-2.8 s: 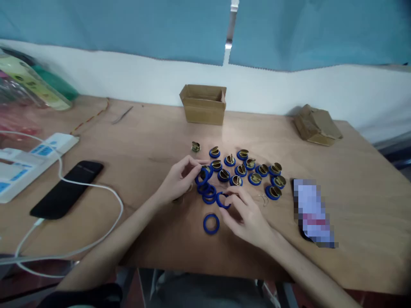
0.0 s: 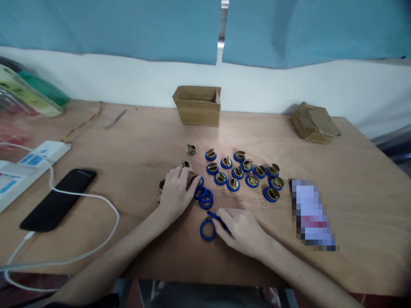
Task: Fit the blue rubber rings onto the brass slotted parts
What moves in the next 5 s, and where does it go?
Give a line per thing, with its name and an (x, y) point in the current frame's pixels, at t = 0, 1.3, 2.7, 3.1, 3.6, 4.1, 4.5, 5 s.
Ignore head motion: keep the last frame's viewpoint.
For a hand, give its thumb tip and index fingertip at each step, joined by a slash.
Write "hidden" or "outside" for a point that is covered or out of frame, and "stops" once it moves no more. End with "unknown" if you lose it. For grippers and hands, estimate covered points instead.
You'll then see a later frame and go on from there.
brass slotted part with blue ring: (198, 181) (206, 176) stops
brass slotted part: (160, 199) (161, 216) (222, 202) (220, 202) (216, 199) (214, 199) (214, 202) (216, 206)
blue rubber ring: (215, 217) (220, 200) (222, 203) (221, 205) (218, 200) (218, 200) (218, 203) (219, 206)
blue rubber ring: (225, 227) (233, 215) (235, 215) (236, 217) (240, 220) (243, 214) stops
left hand: (197, 176)/(194, 176) (172, 213)/(172, 209) (219, 207)/(219, 186) (216, 206)/(219, 188) (214, 203)/(216, 188) (213, 202)/(215, 189) (212, 199)/(215, 191) (215, 201)/(215, 198)
right hand: (215, 220)/(218, 224) (223, 207)/(221, 204) (219, 212)/(221, 194) (220, 213)/(218, 192) (225, 210)/(224, 188) (227, 202)/(223, 201) (227, 205)/(223, 204) (228, 206)/(227, 211)

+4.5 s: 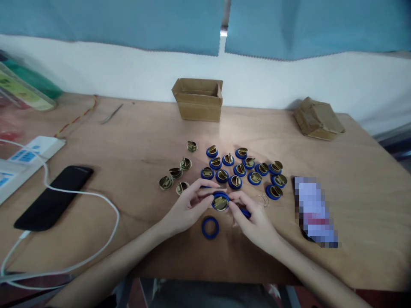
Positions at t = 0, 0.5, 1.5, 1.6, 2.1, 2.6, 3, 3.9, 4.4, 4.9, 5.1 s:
brass slotted part: (220, 203) (221, 207) (223, 198) (223, 198) (223, 197) (223, 197) (222, 202) (222, 207) (223, 211) (222, 208) (221, 207)
blue rubber ring: (220, 201) (221, 204) (223, 197) (223, 197) (223, 197) (223, 195) (222, 197) (222, 207) (223, 210) (221, 208) (221, 207)
blue rubber ring: (244, 211) (243, 212) (247, 207) (247, 207) (247, 202) (247, 203) (244, 210) (285, 197) (276, 204) (270, 211) (271, 203)
left hand: (215, 198)/(218, 189) (217, 199)/(217, 196) (219, 205)/(220, 192) (220, 206)/(219, 193) (220, 202)/(218, 195) (221, 203)/(220, 190) (219, 199)/(221, 194) (224, 217)/(225, 200) (226, 222)/(227, 203) (223, 218)/(226, 201) (222, 217)/(225, 202)
right hand: (229, 203)/(225, 202) (231, 204)/(229, 209) (230, 200)/(227, 198) (230, 200)/(228, 198) (230, 193)/(229, 196) (229, 195)/(228, 197) (233, 201)/(226, 198) (264, 187)/(265, 197) (266, 199)/(266, 201) (256, 207)/(254, 207) (258, 200)/(256, 196)

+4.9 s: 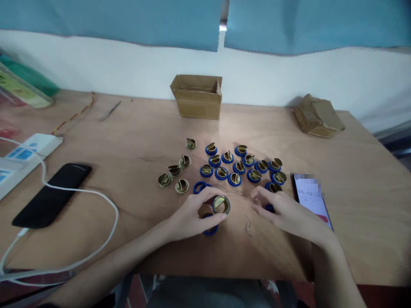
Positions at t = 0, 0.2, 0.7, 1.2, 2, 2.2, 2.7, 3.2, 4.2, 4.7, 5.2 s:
blue rubber ring: (270, 208) (270, 200) (265, 199) (255, 202) (262, 203) (259, 201) (257, 204) (248, 209) (245, 209) (245, 210) hidden
left hand: (222, 215)/(225, 198) (222, 214)/(224, 199) (223, 215)/(225, 200) (223, 215)/(225, 198) (225, 218)/(220, 194) (225, 219)/(219, 193) (225, 218)/(220, 192) (228, 224)/(223, 199) (229, 221)/(228, 197) (223, 214)/(227, 194) (222, 215)/(227, 197)
right hand: (255, 204)/(253, 204) (257, 198)/(256, 193) (254, 197)/(255, 197) (250, 199)/(241, 200) (241, 206)/(246, 213) (239, 205)/(242, 209) (237, 208)/(239, 216) (229, 213)/(233, 219) (227, 212)/(232, 216) (229, 209)/(228, 210) (233, 209)/(224, 207)

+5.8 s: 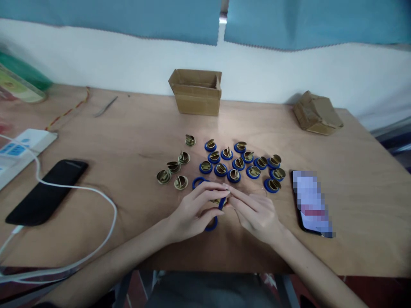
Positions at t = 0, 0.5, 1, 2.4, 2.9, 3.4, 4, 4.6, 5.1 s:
brass slotted part: (221, 201) (223, 203) (221, 204) (226, 205) (227, 215) (227, 218) (224, 213) (196, 198) (180, 214)
blue rubber ring: (222, 203) (223, 203) (222, 204) (223, 204) (224, 212) (225, 213) (224, 211) (202, 198) (184, 214)
blue rubber ring: hidden hidden hidden (249, 210) (247, 206) (246, 207) (242, 207) (246, 201) (233, 204)
left hand: (221, 208)/(229, 195) (220, 207)/(229, 196) (219, 208)/(228, 198) (222, 212)/(228, 195) (221, 215)/(236, 204) (224, 220)/(236, 208) (226, 220)/(234, 207) (199, 206)/(209, 192) (179, 216)/(187, 209)
right hand: (235, 202)/(225, 199) (234, 204)/(224, 200) (232, 205)/(224, 202) (233, 202)/(230, 196) (227, 207)/(231, 201) (229, 210)/(231, 203) (228, 209)/(227, 205) (239, 188)/(232, 192) (222, 207)/(225, 196)

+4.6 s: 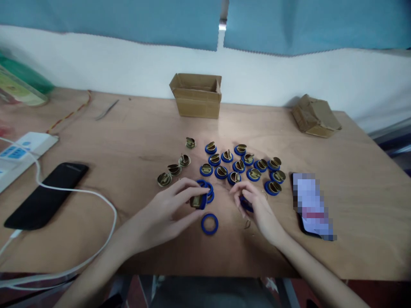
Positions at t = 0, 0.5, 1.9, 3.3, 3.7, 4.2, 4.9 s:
brass slotted part: (198, 201) (181, 217) hidden (156, 197) stops
blue rubber ring: (203, 201) (185, 217) hidden (157, 198) stops
blue rubber ring: (247, 204) (234, 207) (230, 212) (232, 211) (230, 211) (232, 210) (223, 197)
brass slotted part: (182, 186) (182, 186) (183, 186) (223, 206) (230, 210) (233, 209) (222, 199)
left hand: (200, 209)/(210, 195) (180, 219)/(188, 213) (182, 189)/(183, 186) (229, 216)/(236, 200) (233, 226)/(238, 205) (227, 218)/(240, 204) (220, 199)/(229, 189)
right hand: (240, 191)/(233, 195) (223, 210)/(226, 199) (220, 215)/(223, 213) (225, 219)/(229, 204) (222, 221)/(225, 204) (223, 222)/(225, 199) (236, 201)/(232, 185)

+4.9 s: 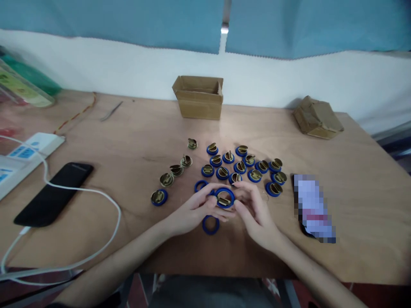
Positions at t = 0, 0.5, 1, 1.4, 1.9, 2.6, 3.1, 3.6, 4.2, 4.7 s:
blue rubber ring: (224, 198) (228, 202) (227, 204) (228, 205) (229, 208) (227, 209) (228, 210) (226, 209) (223, 220) (227, 199)
brass slotted part: (223, 199) (228, 204) (227, 207) (228, 207) (229, 209) (227, 211) (229, 210) (226, 209) (223, 217) (227, 199)
left hand: (221, 199)/(230, 189) (225, 202)/(235, 195) (226, 204)/(232, 201) (227, 206)/(232, 195) (226, 208)/(233, 199) (224, 209)/(228, 202) (224, 210)/(233, 200) (223, 201)/(229, 192) (224, 208)/(226, 207) (222, 196)/(222, 189)
right hand: (237, 201)/(234, 185) (238, 203)/(230, 191) (238, 204)/(231, 194) (234, 211)/(231, 190) (232, 220)/(229, 192) (232, 223)/(229, 197) (234, 225)/(228, 197) (227, 223)/(221, 202) (226, 214)/(214, 209) (234, 197)/(228, 187)

